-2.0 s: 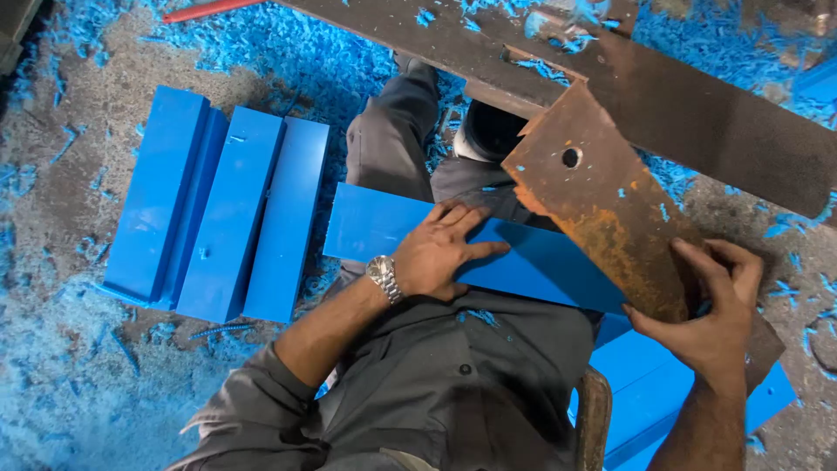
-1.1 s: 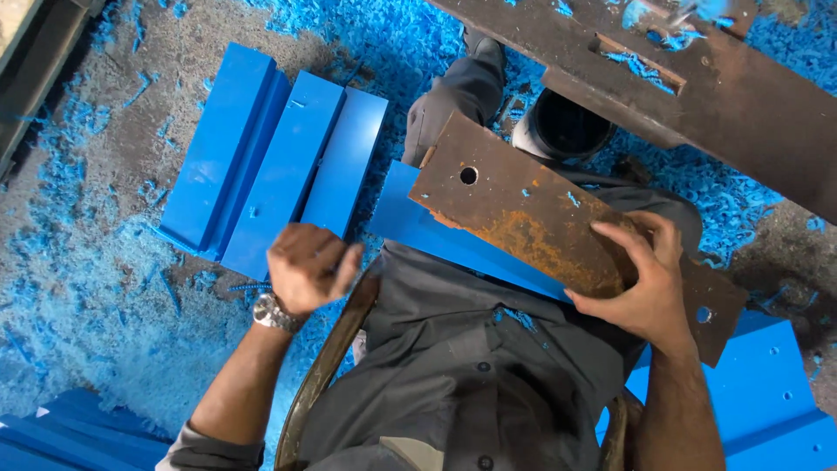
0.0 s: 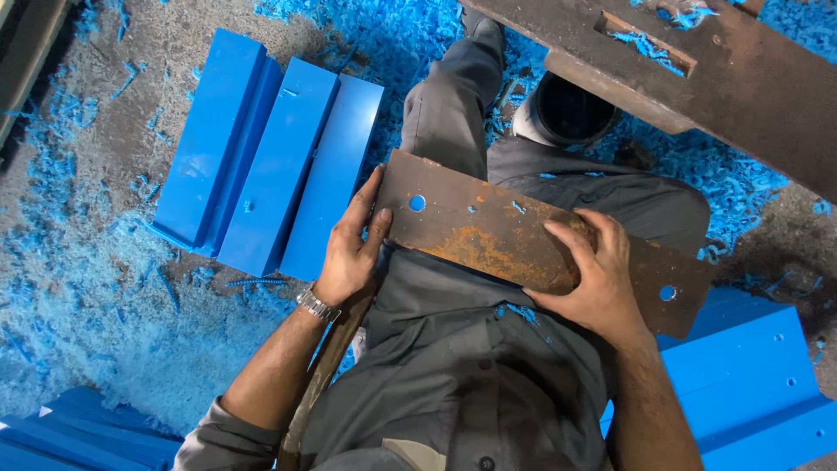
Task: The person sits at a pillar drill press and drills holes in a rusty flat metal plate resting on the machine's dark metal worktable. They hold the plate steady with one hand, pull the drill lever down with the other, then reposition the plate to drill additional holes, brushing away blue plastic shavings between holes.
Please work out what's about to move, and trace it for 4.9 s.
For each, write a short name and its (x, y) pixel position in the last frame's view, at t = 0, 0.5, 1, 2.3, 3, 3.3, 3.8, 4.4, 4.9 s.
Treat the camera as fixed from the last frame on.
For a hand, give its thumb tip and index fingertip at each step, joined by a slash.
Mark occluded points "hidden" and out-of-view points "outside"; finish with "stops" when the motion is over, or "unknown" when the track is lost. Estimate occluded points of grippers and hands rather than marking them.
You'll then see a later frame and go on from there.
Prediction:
rusty metal plate with holes: (539, 245) (521, 237) (502, 214) (464, 130) (525, 66) (518, 71) (500, 38) (512, 73) (513, 69)
left hand: (388, 213)/(377, 168) (522, 287)/(565, 223) (523, 265)/(573, 191) (486, 181)/(522, 94) (548, 119)/(587, 15) (592, 99)/outside (588, 62)/outside (604, 91)/outside (601, 89)/outside
right hand: (530, 291)/(550, 224) (673, 291)/(709, 282) (672, 259)/(679, 248) outside unknown

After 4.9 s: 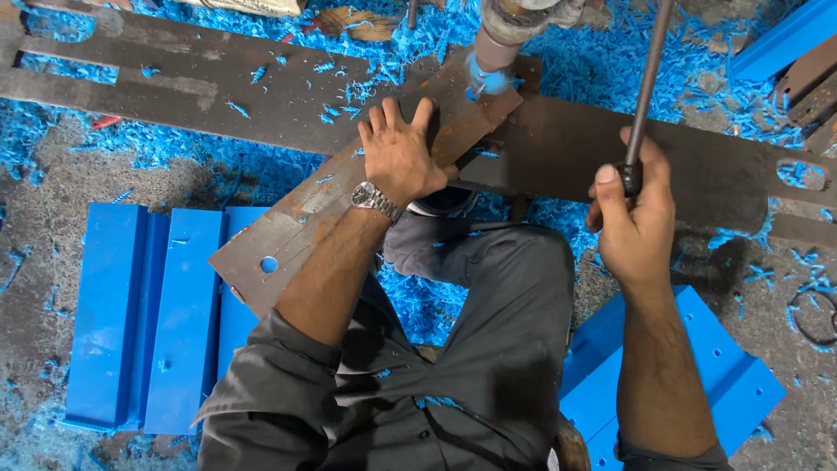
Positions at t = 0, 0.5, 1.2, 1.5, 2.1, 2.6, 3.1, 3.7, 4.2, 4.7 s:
drill press feed lever: (650, 81) (630, 79) (621, 73) (621, 71) (623, 67) (624, 63) (623, 56) (622, 45) (624, 39) (631, 20)
right hand: (603, 171)/(627, 137) (582, 153)/(590, 136) (570, 137)/(585, 134) (569, 132)/(587, 139) (567, 128)/(593, 128) (568, 123)/(591, 120) (566, 110)/(594, 109) (567, 94)/(609, 88) (570, 69)/(604, 70) (576, 55)/(620, 41)

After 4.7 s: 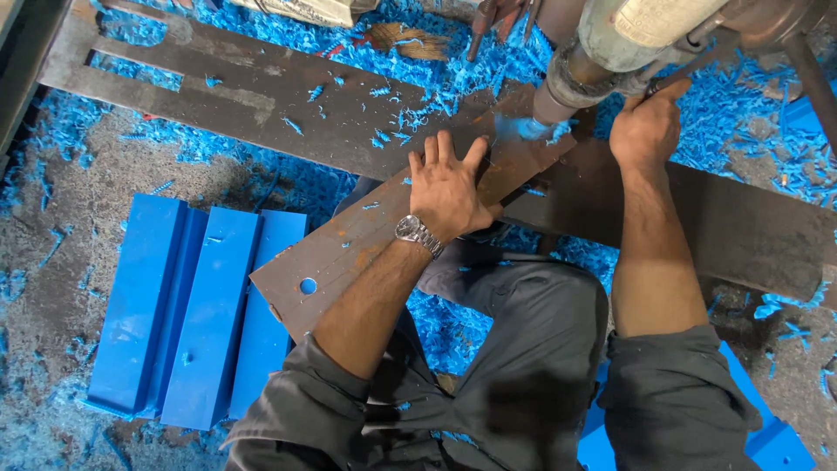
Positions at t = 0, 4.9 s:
drill press feed lever: (700, 63) (706, 98)
right hand: (636, 92)/(684, 82) outside

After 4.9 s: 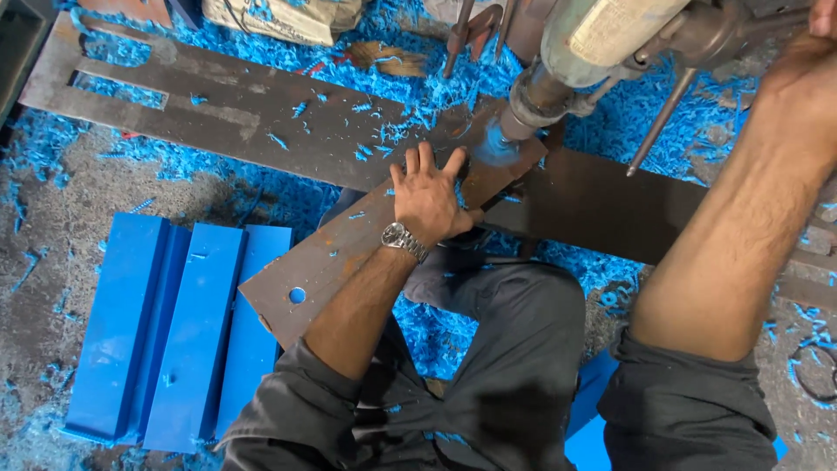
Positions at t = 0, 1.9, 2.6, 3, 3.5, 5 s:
rusty metal plate with holes: (394, 222) (404, 221) (377, 275) (373, 339) (381, 346) (376, 356)
drill press feed lever: (664, 115) hidden (658, 234) stops
left hand: (478, 223)/(461, 152) (484, 220)/(469, 149) (456, 282)/(452, 215) (441, 382)/(458, 311) (442, 404)/(466, 338) (433, 405)/(460, 344)

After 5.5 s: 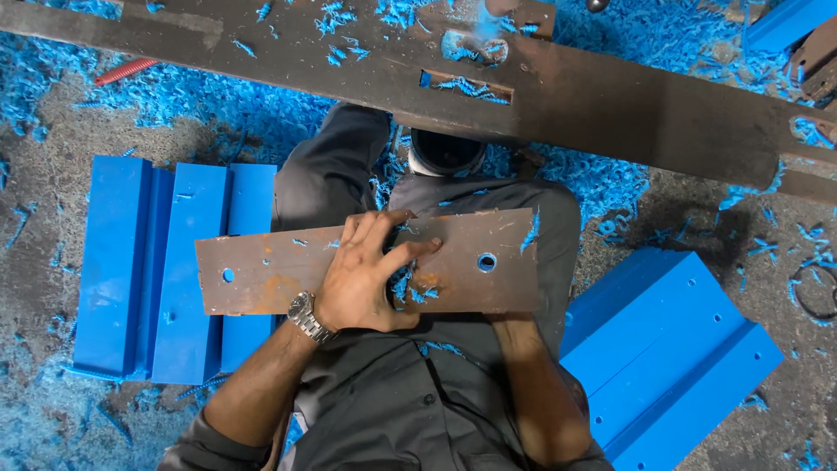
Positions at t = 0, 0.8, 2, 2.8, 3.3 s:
rusty metal plate with holes: (364, 268) (359, 292) (336, 303) (323, 228) (359, 218)
left hand: (412, 314)/(433, 244) (388, 353)/(426, 287) (375, 354)/(378, 311) (298, 193)/(271, 155) (380, 181)/(369, 143)
right hand: (502, 231)/(454, 217) (489, 318)/(476, 293) (405, 335)/(401, 313) (324, 311)/(330, 276) (365, 239)/(359, 232)

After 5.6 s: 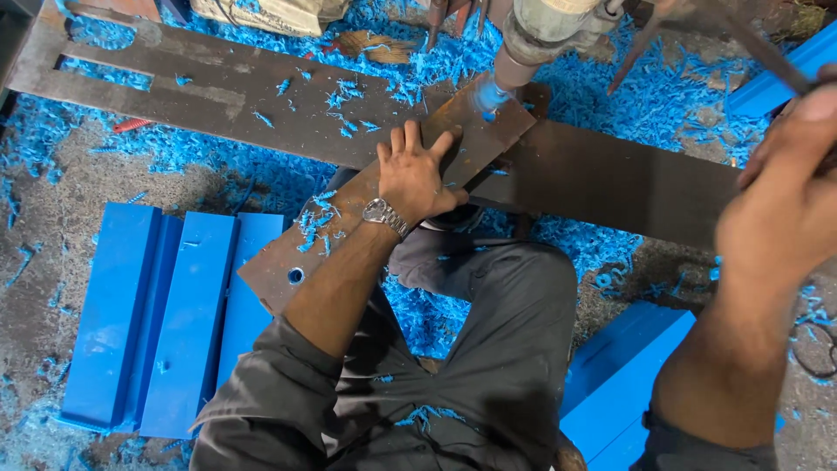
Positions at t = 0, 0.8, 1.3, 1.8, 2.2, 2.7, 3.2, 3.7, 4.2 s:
drill press feed lever: (758, 50) (652, 92) (646, 92) (633, 90) (636, 90) (633, 83) (630, 82) (627, 79) (627, 75)
right hand: (757, 104)/(783, 74) (607, 185)/(620, 166) (596, 176)/(597, 169) (585, 164)/(589, 161) (583, 159)/(591, 160) (578, 155)/(590, 155) (575, 149)/(593, 148) (573, 135)/(591, 137) (572, 124)/(594, 125)

